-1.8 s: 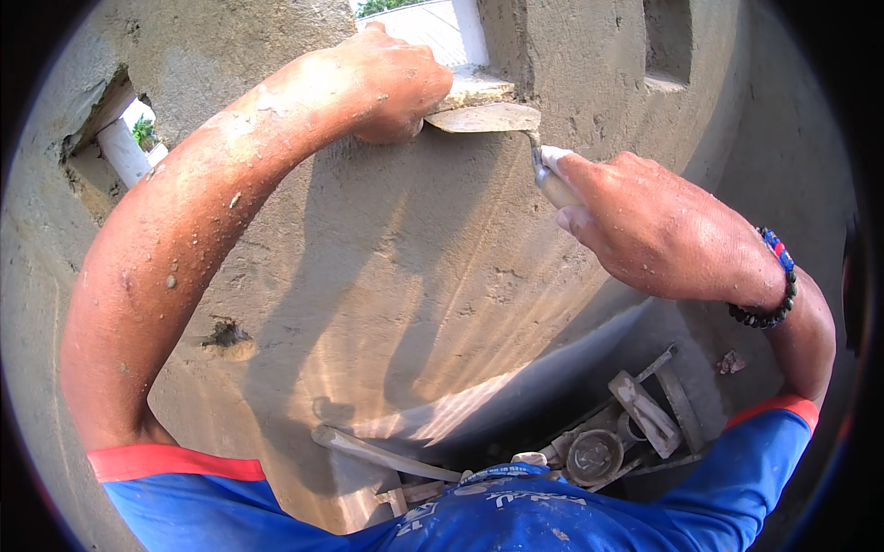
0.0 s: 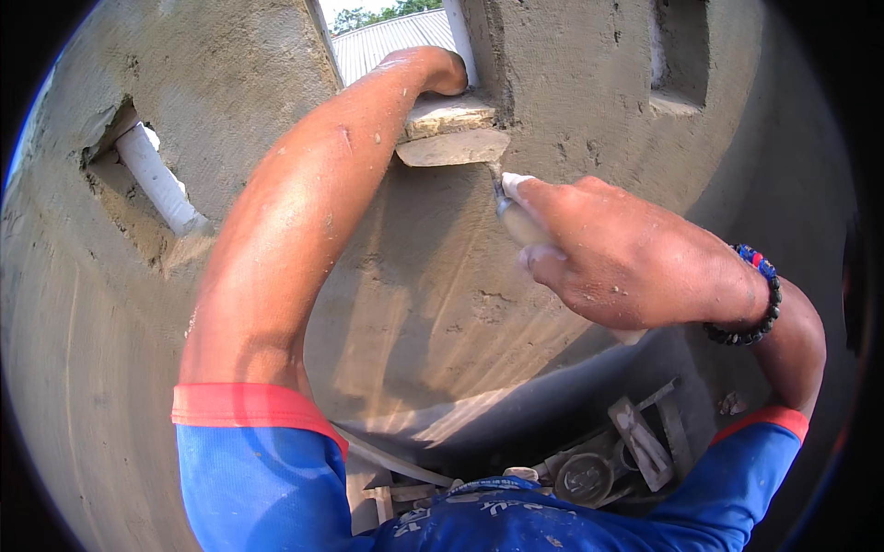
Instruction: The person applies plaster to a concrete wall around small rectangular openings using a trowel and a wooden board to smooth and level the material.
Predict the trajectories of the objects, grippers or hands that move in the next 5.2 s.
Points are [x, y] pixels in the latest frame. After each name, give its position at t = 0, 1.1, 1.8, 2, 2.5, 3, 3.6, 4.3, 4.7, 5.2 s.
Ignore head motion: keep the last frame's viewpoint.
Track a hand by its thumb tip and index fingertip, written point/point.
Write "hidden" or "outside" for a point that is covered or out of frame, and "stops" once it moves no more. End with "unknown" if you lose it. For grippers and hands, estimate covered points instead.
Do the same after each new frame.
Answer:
metal trowel with wooden handle: [481, 152] [516, 185] [503, 62] [503, 64] [488, 49] [496, 68] [585, 116] [590, 137] [581, 124] [622, 176]
left hand: [446, 81]/[441, 79] [425, 88]/[434, 89] [410, 149]/[404, 145] [410, 148]/[404, 145] [408, 144]/[408, 144] [401, 138]/[406, 140] [393, 126]/[410, 122] [394, 125]/[411, 117] [397, 122]/[414, 117] [400, 115]/[412, 109]
right hand: [546, 261]/[536, 212] [613, 361]/[569, 227] [605, 13]/[566, 22] [602, 33]/[583, 41] [611, 2]/[574, 12] [625, 33]/[580, 38] [750, 133]/[684, 102] [755, 172]/[709, 142] [746, 167]/[704, 141] [737, 266]/[718, 212]

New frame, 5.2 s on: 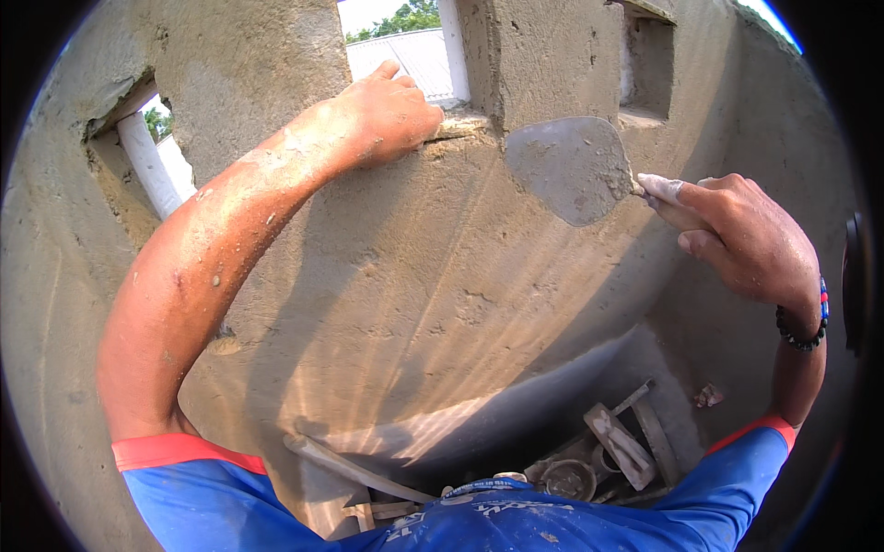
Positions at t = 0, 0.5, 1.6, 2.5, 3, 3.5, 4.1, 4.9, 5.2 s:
metal trowel with wooden handle: [598, 177] [609, 213] [593, 279] [558, 267] [563, 262] [553, 249] [546, 268] [545, 189] [532, 171]
left hand: [403, 122]/[412, 118] [402, 131]/[412, 123] [433, 93]/[413, 103] [421, 92]/[405, 101] [414, 85]/[398, 97] [413, 82]/[403, 79] [389, 150]/[405, 114] [388, 140]/[390, 129] [393, 135]/[396, 130]
right hand: [700, 244]/[681, 202] [682, 285]/[665, 244] [666, 313]/[640, 277] [625, 311]/[599, 267] [627, 307]/[603, 264] [603, 306]/[586, 257] [591, 338]/[580, 291] [603, 303]/[591, 241] [595, 280]/[586, 231]

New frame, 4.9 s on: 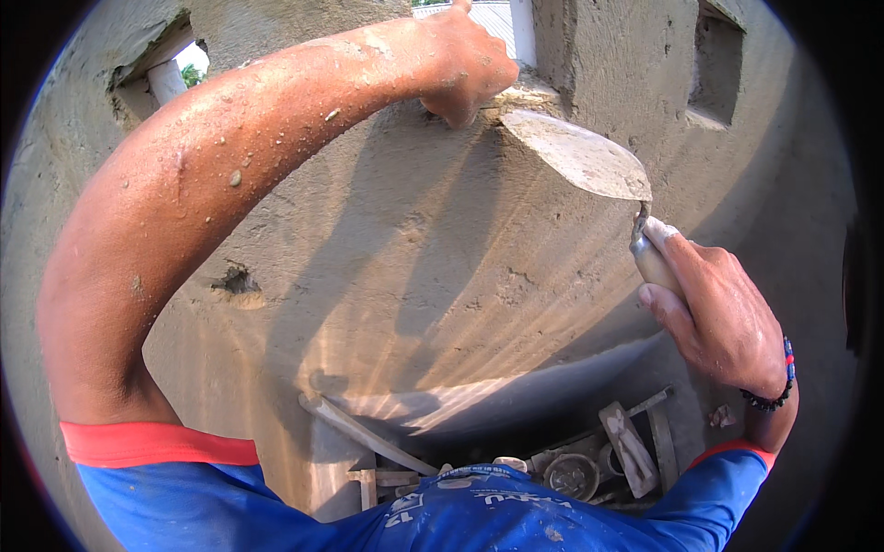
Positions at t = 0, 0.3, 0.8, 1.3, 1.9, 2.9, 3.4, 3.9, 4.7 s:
metal trowel with wooden handle: [612, 174] [600, 153] [551, 131] [553, 124] [532, 117] [530, 108] [516, 102] stops
right hand: [657, 306]/[652, 238] [652, 280]/[648, 226] [589, 238]/[593, 196] [595, 205]/[585, 137] [568, 181]/[545, 111] [569, 170]/[545, 111] [550, 144]/[533, 90] [553, 129]/[532, 89] [546, 144]/[533, 104]

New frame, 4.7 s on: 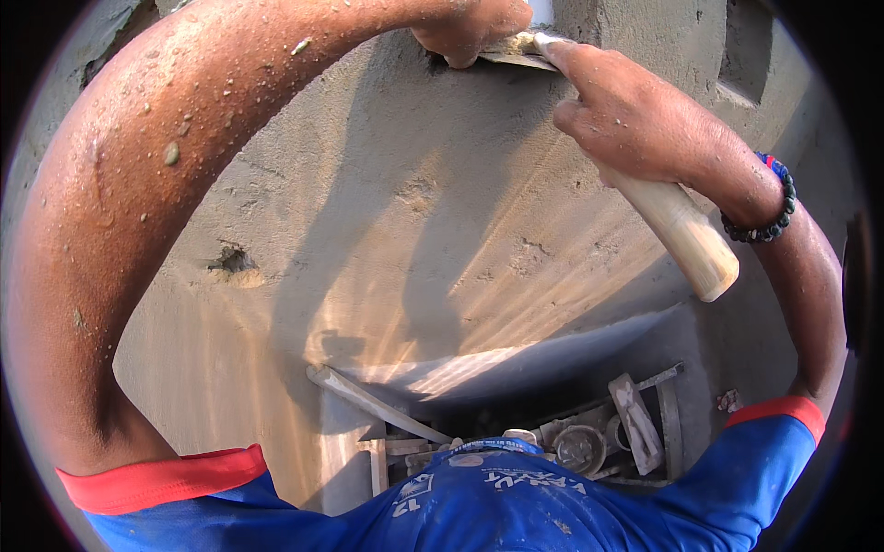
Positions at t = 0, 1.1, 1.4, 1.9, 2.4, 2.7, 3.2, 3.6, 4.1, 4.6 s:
metal trowel with wooden handle: [536, 62] [661, 227] [658, 219] [687, 193] [736, 27] outside [612, 1] outside outside outside
left hand: [445, 48]/[453, 41] [507, 22]/[494, 22] [505, 16]/[490, 18] [513, 11]/[494, 10] [515, 61]/[493, 35] [485, 45]/[498, 32] [488, 50]/[513, 48] [520, 44]/[532, 48] [464, 267]/[502, 222] [435, 356]/[449, 315]
right hand: [572, 105]/[555, 59] [698, 281]/[672, 185] [694, 269]/[669, 178] [717, 260]/[692, 162] unknown

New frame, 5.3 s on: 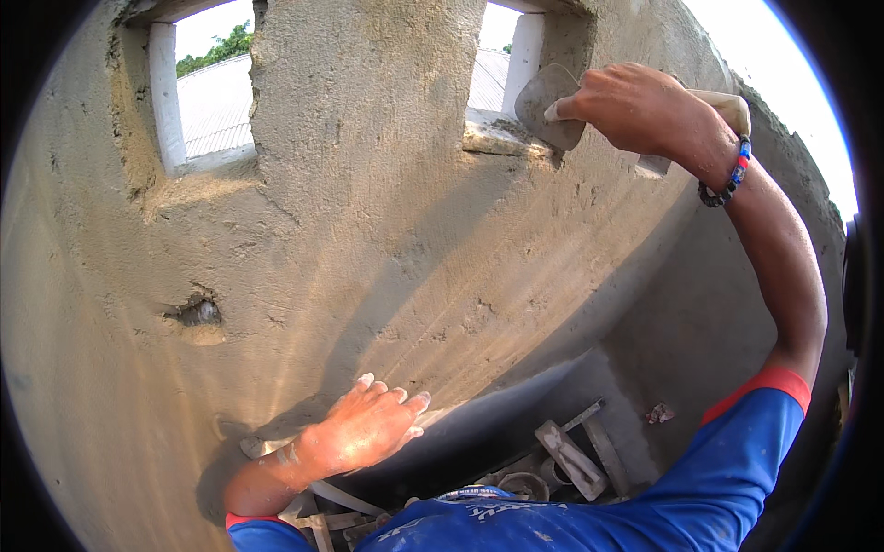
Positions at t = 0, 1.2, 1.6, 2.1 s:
metal trowel with wooden handle: [555, 110] [525, 117] [536, 127] [538, 148]
left hand: [411, 431]/[417, 395] [426, 440]/[422, 405] [432, 445]/[429, 409] [428, 449]/[431, 414]
right hand: [600, 104]/[567, 107] [567, 118]/[563, 115] [584, 122]/[580, 114] [603, 145]/[603, 140]

